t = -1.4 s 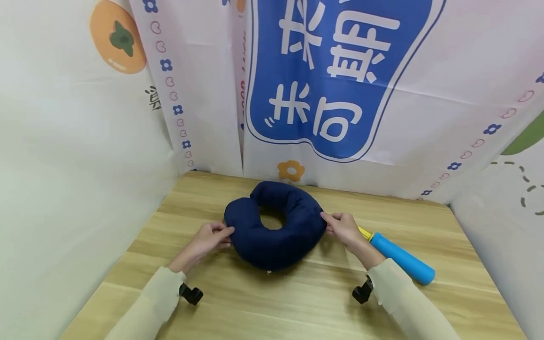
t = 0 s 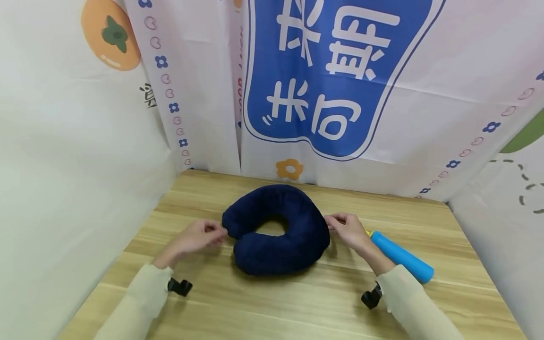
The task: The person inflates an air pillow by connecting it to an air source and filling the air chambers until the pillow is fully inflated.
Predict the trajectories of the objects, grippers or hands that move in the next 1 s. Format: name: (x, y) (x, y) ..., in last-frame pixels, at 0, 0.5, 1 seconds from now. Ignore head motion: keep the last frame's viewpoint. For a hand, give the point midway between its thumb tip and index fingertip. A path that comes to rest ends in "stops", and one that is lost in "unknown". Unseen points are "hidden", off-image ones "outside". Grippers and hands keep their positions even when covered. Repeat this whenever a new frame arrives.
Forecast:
left hand: (220, 233) (229, 203) (221, 222)
right hand: (318, 217) (310, 264) (307, 237)

